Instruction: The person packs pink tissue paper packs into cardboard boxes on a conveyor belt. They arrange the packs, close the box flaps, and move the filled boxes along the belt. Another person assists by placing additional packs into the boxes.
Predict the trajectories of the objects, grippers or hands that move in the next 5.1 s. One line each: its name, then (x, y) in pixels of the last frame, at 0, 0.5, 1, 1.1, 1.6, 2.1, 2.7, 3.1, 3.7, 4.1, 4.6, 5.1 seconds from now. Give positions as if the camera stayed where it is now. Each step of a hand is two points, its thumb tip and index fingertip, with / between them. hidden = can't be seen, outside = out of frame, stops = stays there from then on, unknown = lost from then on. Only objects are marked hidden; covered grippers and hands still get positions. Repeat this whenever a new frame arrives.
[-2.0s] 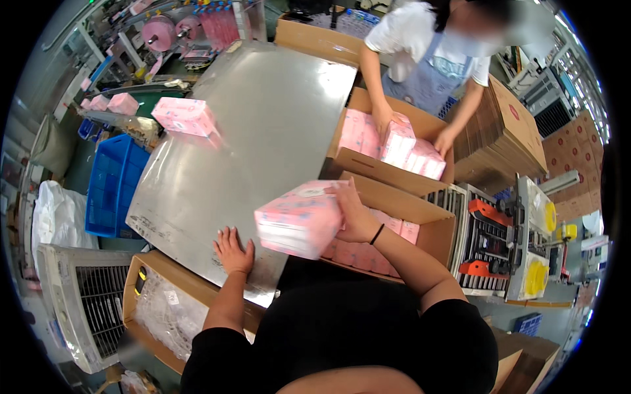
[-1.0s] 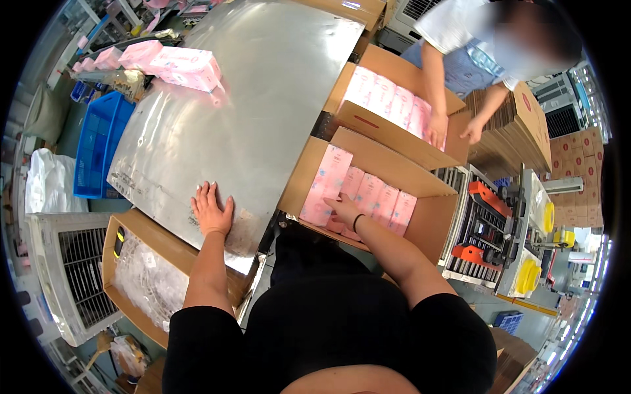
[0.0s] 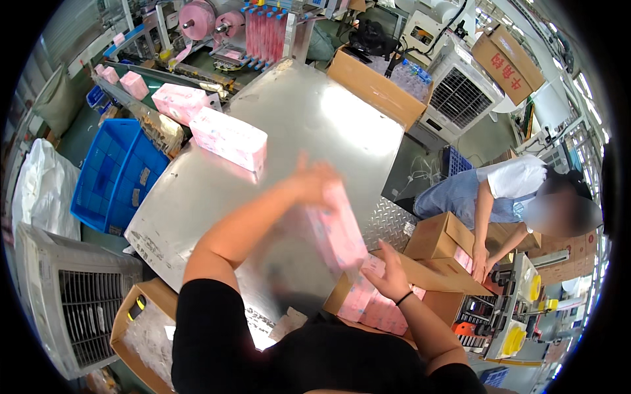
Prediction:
cardboard box: (404, 295) (404, 295) (404, 295) (404, 295) (404, 295) (404, 295) (404, 295) (404, 295) (404, 295) (409, 295) (450, 297) (453, 300)
pink tissue pack: (337, 225) (352, 212) (354, 198) (356, 198) (362, 213) (356, 236) (386, 244) (439, 312) (439, 312) (439, 312) hidden hidden
pink tissue pack: (229, 138) (229, 138) (229, 138) (336, 202) (332, 211) (325, 242) (345, 253) (429, 310) (429, 310) (429, 310) hidden hidden
pink tissue pack: (181, 102) (181, 102) (305, 171) (311, 182) (300, 203) (291, 252) (303, 262) (411, 303) (411, 303) (411, 303) hidden hidden
pink tissue pack: (134, 85) (134, 85) (134, 85) (134, 85) (218, 132) (260, 238) (263, 261) (390, 291) (390, 291) (390, 291) hidden hidden
left hand: (326, 191)/(329, 160) (293, 147)/(276, 128) (287, 219)/(290, 215) (298, 228)/(304, 218) (255, 136)/(242, 126) (273, 287)/(272, 277) (260, 264)/(254, 245) (383, 306)/(381, 285) (374, 307)/(378, 283) (337, 261)/(312, 246) (423, 302)/(437, 277) (420, 286)/(408, 272)
right hand: (365, 271)/(382, 243) (341, 228)/(370, 199) (340, 212)/(368, 184) (342, 212)/(369, 183) (343, 230)/(378, 201) (339, 266)/(366, 223) (421, 260)/(407, 244) (457, 330)/(469, 319) (430, 306)/(439, 294) (457, 308)/(457, 301) (459, 287)/(464, 275) (452, 308)/(459, 295)

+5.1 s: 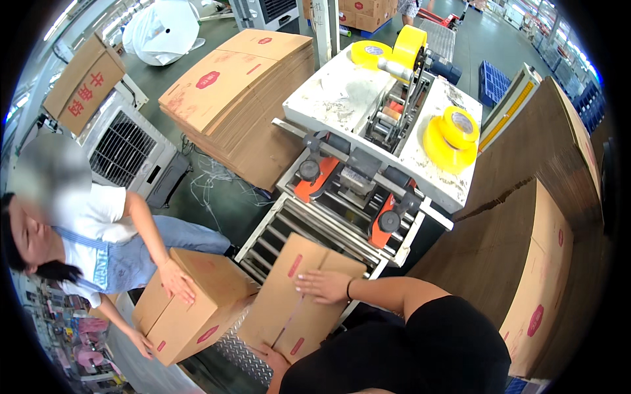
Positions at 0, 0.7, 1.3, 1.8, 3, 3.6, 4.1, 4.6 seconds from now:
cardboard box: (301, 298) (326, 217) (359, 193) (359, 193) hidden hidden hidden hidden
cardboard box: (537, 276) (537, 276) (536, 285) (539, 291) (324, 362) (295, 349) (273, 352) (288, 337)
left hand: (262, 344)/(247, 346) (301, 254)/(288, 255) (269, 382)/(266, 380) (359, 362)/(354, 353) outside outside outside outside
right hand: (314, 301)/(298, 286) (334, 259)/(334, 233) (474, 345)/(486, 328) (494, 364)/(504, 355) (431, 335)/(431, 321) (392, 294)/(385, 280) (301, 285)/(296, 273) (284, 339)/(282, 338)

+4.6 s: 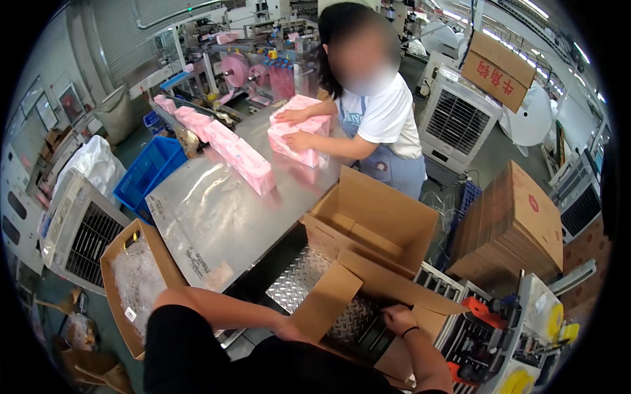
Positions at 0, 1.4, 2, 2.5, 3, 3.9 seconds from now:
cardboard box: (370, 315) (365, 315) (342, 298) (329, 279) (328, 284) (326, 289)
left hand: (324, 347)/(321, 347) (321, 292)/(320, 267) (280, 263)/(281, 272) (165, 295)/(148, 286) (165, 285)/(163, 283) (293, 255)/(298, 249)
right hand: (385, 316)/(382, 313) (355, 339)/(366, 319) (387, 322)/(382, 324) (382, 308)/(379, 306) (380, 309)/(377, 308) (372, 310)/(373, 311)

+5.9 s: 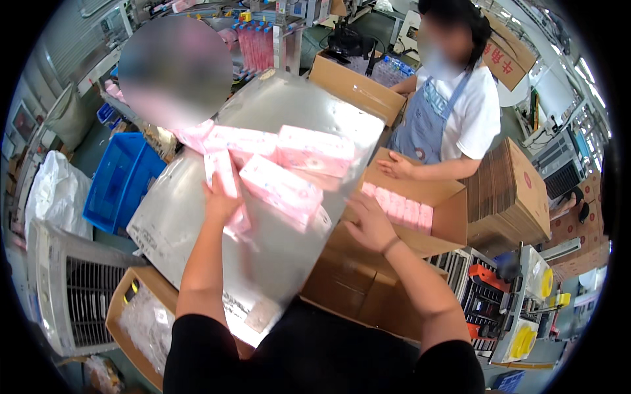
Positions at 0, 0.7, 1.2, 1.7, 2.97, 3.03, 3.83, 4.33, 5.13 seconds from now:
pink tissue pack: (227, 187) (222, 254) (221, 264) (216, 251) (278, 191) (299, 210) (349, 277) (342, 277) (342, 277)
pink tissue pack: (281, 189) (251, 242) (249, 246) (246, 240) (356, 226) (369, 235) (367, 287) (363, 283) (363, 283)
pink tissue pack: (315, 151) (268, 221) (282, 240) (274, 232) (425, 239) (438, 251) (387, 293) (385, 287) (385, 287)
pink tissue pack: (242, 144) (242, 144) (268, 172) (301, 215) (475, 237) (486, 254) (408, 297) (408, 290) (408, 290)
pink tissue pack: (194, 134) (194, 134) (181, 173) (184, 222) (235, 170) (265, 187) (332, 266) (323, 272) (323, 272)
left hand: (239, 199)/(213, 172) (219, 259)/(202, 244) (183, 212)/(171, 184) (216, 274)/(181, 242) (184, 232)/(199, 207) (210, 247)/(223, 206) (359, 285)/(339, 265) (344, 278)/(342, 269) (275, 300)/(235, 272)
right hand: (354, 224)/(355, 199) (277, 226)/(291, 201) (289, 197)/(303, 166) (295, 242)/(326, 210) (437, 244)/(432, 227) (450, 264)/(452, 247) (386, 287)/(394, 290) (400, 299)/(403, 288) (356, 297)/(359, 288)

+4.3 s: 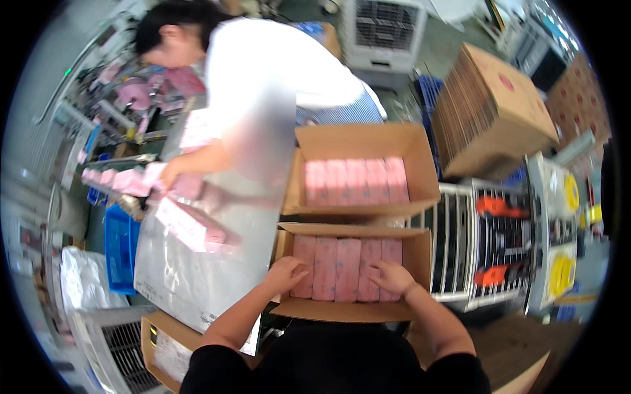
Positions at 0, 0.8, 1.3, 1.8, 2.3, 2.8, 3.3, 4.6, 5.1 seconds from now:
pink tissue pack: hidden hidden (96, 295) (96, 295) (96, 295) (96, 295) (132, 230) (336, 278) (316, 271)
pink tissue pack: hidden hidden (68, 304) (68, 304) (68, 304) (68, 304) (68, 304) (300, 276) (289, 269)
left hand: (306, 273)/(303, 263) (256, 311)/(218, 297) (256, 311)/(217, 296) (255, 313)/(215, 297) (255, 311)/(217, 295) (256, 311)/(217, 296) (205, 260)/(190, 254) (295, 281)/(293, 277) (209, 260)/(206, 257)
right hand: (375, 277)/(377, 262) (349, 277)/(352, 266) (329, 284)/(332, 276) (301, 267)/(300, 267) (287, 262)/(287, 260) (306, 276)/(304, 272) (223, 207)/(216, 175) (334, 290)/(340, 260) (307, 262)/(308, 250)

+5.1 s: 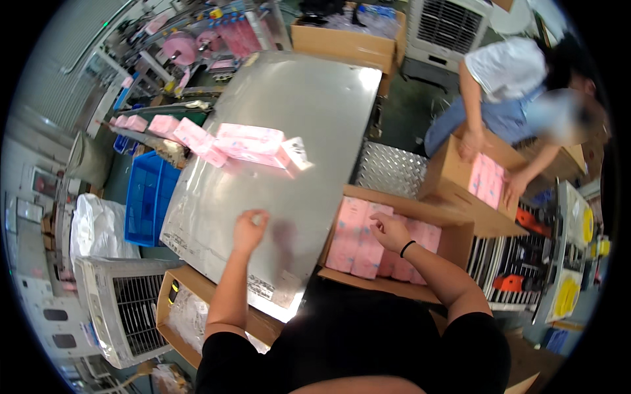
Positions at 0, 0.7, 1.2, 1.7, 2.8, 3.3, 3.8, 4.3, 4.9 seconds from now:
pink tissue pack: (251, 145) (279, 140) (285, 156) (319, 193) (442, 254) (446, 256) (445, 260) stops
pink tissue pack: (200, 141) (200, 141) (255, 167) (284, 207) (399, 237) (390, 243) (383, 249) (395, 240) (423, 255)
pink tissue pack: (166, 126) (166, 126) (226, 173) (253, 218) hidden hidden hidden hidden hidden
left hand: (267, 214)/(262, 210) (233, 135)/(226, 124) (241, 198)/(235, 189) (250, 214)/(255, 209) (416, 253)/(415, 254) (417, 233)/(412, 229) (413, 238)/(407, 236) (417, 252)/(408, 253) (410, 267)/(418, 247)
right hand: (369, 229)/(370, 219) (294, 162)/(307, 124) (287, 187)/(299, 149) (306, 211)/(332, 173) (432, 282)/(451, 265) (437, 233)/(446, 239) (427, 261)/(447, 245) (439, 266)/(457, 251) (432, 262)/(448, 252)

